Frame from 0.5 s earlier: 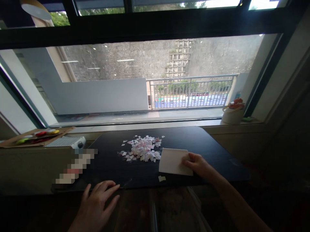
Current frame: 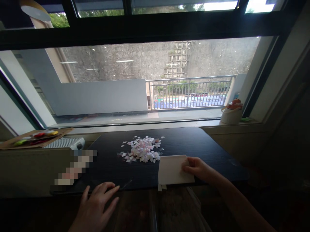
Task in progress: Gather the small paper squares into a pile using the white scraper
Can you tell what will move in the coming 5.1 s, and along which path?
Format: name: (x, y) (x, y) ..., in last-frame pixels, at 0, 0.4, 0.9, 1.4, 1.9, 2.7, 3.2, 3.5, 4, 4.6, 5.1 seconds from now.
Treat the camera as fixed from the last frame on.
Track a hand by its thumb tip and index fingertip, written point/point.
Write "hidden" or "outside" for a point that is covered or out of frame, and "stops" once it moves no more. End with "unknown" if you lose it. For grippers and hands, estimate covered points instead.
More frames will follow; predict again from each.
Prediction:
white scraper: (174, 169) (177, 158) (175, 153) (180, 160) (187, 161) (183, 164) (184, 162) (182, 162) (186, 159) stops
left hand: (112, 198)/(118, 189) (114, 199)/(121, 190) (115, 199)/(121, 190) (114, 199)/(120, 190) (113, 199)/(119, 189) (157, 188)/(167, 179) (155, 176)/(159, 178) (155, 173)/(155, 174) (156, 168)/(156, 171) (154, 170)/(153, 170) (156, 158)/(152, 163)
right hand: (181, 169)/(180, 167) (183, 159)/(185, 162) (181, 155)/(183, 158) (187, 159)/(189, 162) (196, 161)/(195, 165) (193, 165)/(194, 168) (192, 163)/(194, 167) (190, 163)/(191, 166) (192, 160)/(191, 161) (192, 161)/(191, 162) (193, 161)/(193, 164)

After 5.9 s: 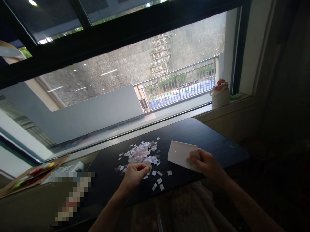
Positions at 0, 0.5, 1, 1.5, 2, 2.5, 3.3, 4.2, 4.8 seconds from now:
white scraper: (184, 155) (176, 156) (175, 153) (186, 163) (170, 163) (172, 166) (173, 160) (155, 159) (163, 162)
left hand: (153, 167)/(150, 173) (133, 179)/(136, 170) (128, 195)/(131, 192) (127, 199)/(131, 193) stops
right hand: (190, 156)/(193, 160) (182, 158)/(183, 159) (179, 154)/(182, 156) (193, 164)/(195, 165) (176, 161)/(179, 162) (175, 162)/(176, 161) (177, 158)/(179, 158) (159, 157)/(164, 157) (168, 160)/(170, 159)

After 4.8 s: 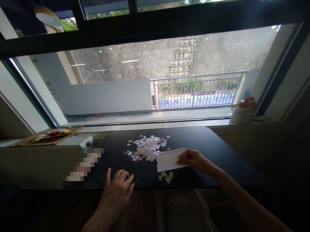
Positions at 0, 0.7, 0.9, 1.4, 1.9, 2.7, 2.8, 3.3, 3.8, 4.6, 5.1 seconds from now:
white scraper: (172, 160) (184, 168) (185, 168) (178, 169) (176, 170) (184, 154) (187, 155) (176, 166) (178, 162) (175, 169) (173, 170)
left hand: (129, 183)/(135, 178) (129, 187)/(133, 182) (129, 188)/(134, 182) (131, 194)/(138, 184) (131, 194)/(138, 183) (129, 199)/(139, 182) (129, 199)/(139, 183) (128, 200)/(137, 183) (128, 200)/(137, 183) (129, 200)/(137, 184) (137, 192)/(145, 178)
right hand: (179, 159)/(179, 159) (190, 167)/(189, 166) (191, 167)/(189, 166) (186, 168)/(184, 166) (182, 169)/(181, 167) (189, 156)/(192, 160) (192, 158)/(194, 162) (182, 168)/(185, 172) (185, 168)/(185, 170) (183, 177)/(180, 174) (182, 174)/(180, 176)

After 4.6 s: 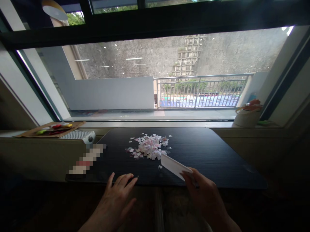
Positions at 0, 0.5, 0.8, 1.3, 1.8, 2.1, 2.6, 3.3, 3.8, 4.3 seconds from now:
white scraper: (176, 168) (175, 168) (176, 168) (179, 160) (188, 163) (191, 171) (166, 162) (166, 170) (162, 177) (196, 174)
left hand: (129, 196)/(138, 181) (137, 189)/(146, 175) (146, 184)/(156, 173) (144, 181)/(150, 169) (132, 186)/(138, 171) (131, 186)/(137, 171) (128, 188)/(135, 172) (126, 189)/(136, 179) (128, 189)/(133, 190) (129, 191)/(125, 198)
right hand: (185, 176)/(181, 173) (183, 173)/(181, 175) (184, 172)/(183, 175) (187, 163)/(188, 166) (194, 163)/(195, 164) (200, 170)/(200, 172) (171, 163)/(174, 166) (170, 174)/(173, 176) (170, 176)/(172, 179) (204, 176)/(207, 180)

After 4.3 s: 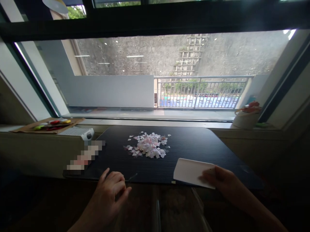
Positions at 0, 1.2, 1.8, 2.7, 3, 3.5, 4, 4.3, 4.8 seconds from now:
white scraper: (194, 173) (179, 150) (175, 156) (173, 161) (180, 153) (179, 161) (185, 165) (186, 147) (169, 152)
left hand: (127, 188)/(122, 195) (127, 189)/(127, 189) (124, 189)/(127, 184) (122, 181)/(127, 171) (125, 167)/(126, 155) (128, 159)/(125, 147) stops
right hand: (202, 175)/(204, 179) (183, 152)/(184, 154) (181, 158)/(181, 160) (181, 162)/(183, 164) (186, 154)/(188, 155) (186, 161)/(184, 159) (192, 164)/(188, 162) (190, 147)/(190, 148) (173, 157)/(173, 159)

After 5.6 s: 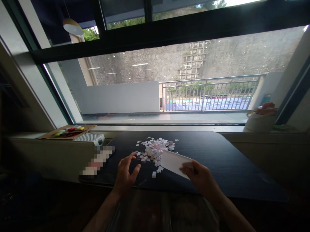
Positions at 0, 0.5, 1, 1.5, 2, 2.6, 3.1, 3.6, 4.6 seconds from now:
white scraper: (177, 164) (182, 165) (174, 166) (178, 167) (175, 168) (189, 163) (184, 169) (181, 167) (182, 157)
small clump of paper squares: (157, 172) (158, 173) (156, 175) (157, 176) (156, 178) (164, 179) (172, 186) (175, 186) hidden
right hand: (183, 168)/(183, 170) (189, 165)/(187, 166) (181, 167)/(179, 168) (186, 168)/(184, 169) (183, 168)/(181, 169) (196, 164)/(198, 167) (191, 165)/(189, 164) (187, 164)/(186, 165) (187, 161)/(187, 164)

